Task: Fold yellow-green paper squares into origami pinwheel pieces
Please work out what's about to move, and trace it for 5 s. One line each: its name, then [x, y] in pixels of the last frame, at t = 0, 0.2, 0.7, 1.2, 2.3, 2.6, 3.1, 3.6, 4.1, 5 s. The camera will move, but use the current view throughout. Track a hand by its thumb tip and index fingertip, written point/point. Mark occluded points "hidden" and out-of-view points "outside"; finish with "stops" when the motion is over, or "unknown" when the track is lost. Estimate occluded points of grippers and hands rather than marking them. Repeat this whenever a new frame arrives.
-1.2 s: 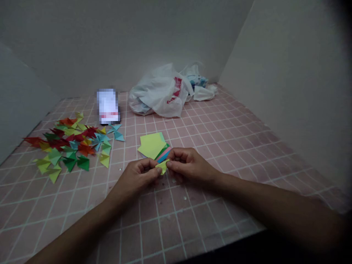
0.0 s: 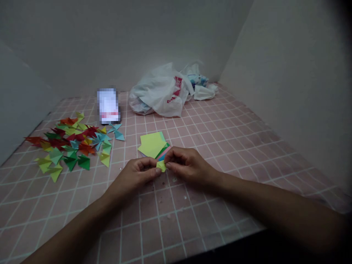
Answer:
left hand: [164, 170]/[161, 172] [162, 164]/[157, 176] [163, 165]/[158, 176] [163, 169]/[161, 173] [161, 168]/[159, 167] [160, 168]/[158, 167] [161, 167]/[159, 165] [160, 159]/[158, 168] [165, 166]/[164, 167] [166, 167]/[165, 172]
right hand: [169, 165]/[167, 167] [169, 165]/[167, 168] [168, 165]/[168, 168] [167, 165]/[169, 167] [167, 167]/[168, 161] [166, 165]/[170, 160] [171, 166]/[169, 167] [168, 165]/[163, 159] [165, 165]/[163, 170] [165, 167]/[165, 168]

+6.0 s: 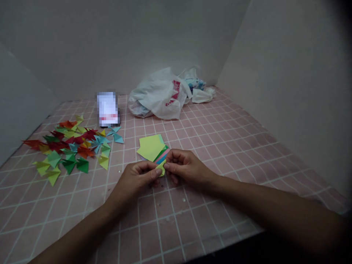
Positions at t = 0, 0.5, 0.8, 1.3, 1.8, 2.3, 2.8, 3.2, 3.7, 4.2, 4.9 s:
left hand: [165, 169]/[163, 175] [166, 170]/[161, 177] [166, 171]/[161, 179] [167, 170]/[160, 180] [162, 168]/[164, 176] [165, 170]/[163, 181] [161, 165]/[158, 173] [160, 163]/[158, 172] [159, 162]/[155, 165] [161, 167]/[155, 163] [157, 167]/[154, 165]

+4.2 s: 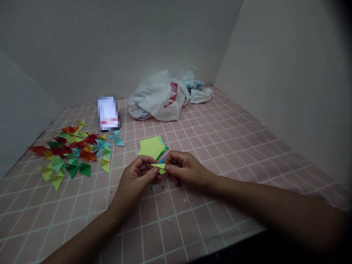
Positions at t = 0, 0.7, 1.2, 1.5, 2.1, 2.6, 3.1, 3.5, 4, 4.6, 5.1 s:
left hand: [161, 168]/[155, 164] [158, 168]/[155, 167] [157, 168]/[156, 167] [158, 169]/[158, 169] [158, 167]/[158, 167] [158, 166]/[156, 166] [155, 164]/[153, 162] [158, 166]/[155, 162] [159, 167]/[155, 162] [161, 168]/[161, 166] [161, 170]/[162, 167]
right hand: [162, 168]/[167, 168] [164, 171]/[162, 168] [164, 172]/[162, 169] [165, 171]/[162, 168] [164, 171]/[163, 166] [164, 172]/[162, 166] [163, 170]/[165, 170] [163, 170]/[166, 168] [165, 168]/[166, 168] [165, 172]/[166, 174] [167, 173]/[167, 176]

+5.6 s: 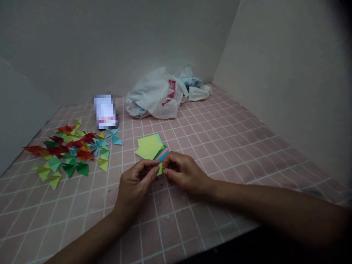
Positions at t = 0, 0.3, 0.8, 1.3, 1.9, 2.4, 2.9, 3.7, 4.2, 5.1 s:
left hand: [159, 168]/[160, 165] [160, 169]/[162, 162] [162, 169]/[162, 164] [159, 166]/[156, 162] [163, 169]/[159, 162] [162, 167]/[160, 177] [163, 168]/[160, 176] [166, 173]/[159, 180] [162, 169]/[155, 176] [157, 164]/[154, 169]
right hand: [166, 172]/[165, 173] [167, 171]/[166, 173] [162, 171]/[164, 164] [159, 167]/[166, 170] [159, 167]/[166, 170] [162, 161]/[168, 166] [161, 162]/[167, 169] [162, 156]/[166, 174] [160, 160]/[165, 169] [160, 166]/[164, 168]

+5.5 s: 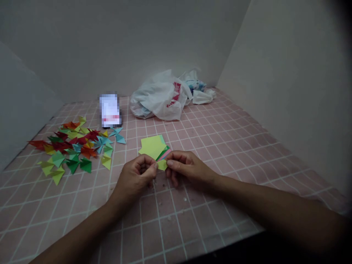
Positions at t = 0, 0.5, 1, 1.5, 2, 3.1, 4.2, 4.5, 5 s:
small folded yellow-green origami paper: [162, 165] [163, 170] [163, 165] [167, 174] [168, 178] [169, 172] [164, 166] stops
left hand: [160, 165]/[155, 169] [162, 168]/[158, 173] [163, 166]/[160, 172] [168, 171]/[160, 177] [169, 176]/[162, 182] [169, 176]/[167, 176] [165, 168]/[160, 174] [162, 165]/[159, 172] [163, 166]/[162, 173]

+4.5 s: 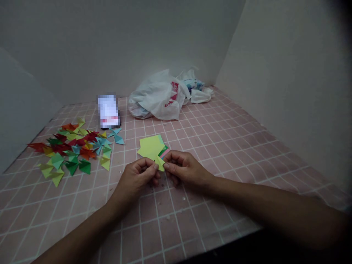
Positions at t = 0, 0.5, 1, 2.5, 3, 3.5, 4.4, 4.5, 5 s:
left hand: [161, 165]/[157, 172] [161, 166]/[161, 173] [159, 164]/[159, 169] [159, 164]/[158, 159] [158, 161]/[155, 166] [157, 160]/[156, 166] [160, 165]/[157, 167] [161, 165]/[158, 167] [154, 165]/[154, 166]

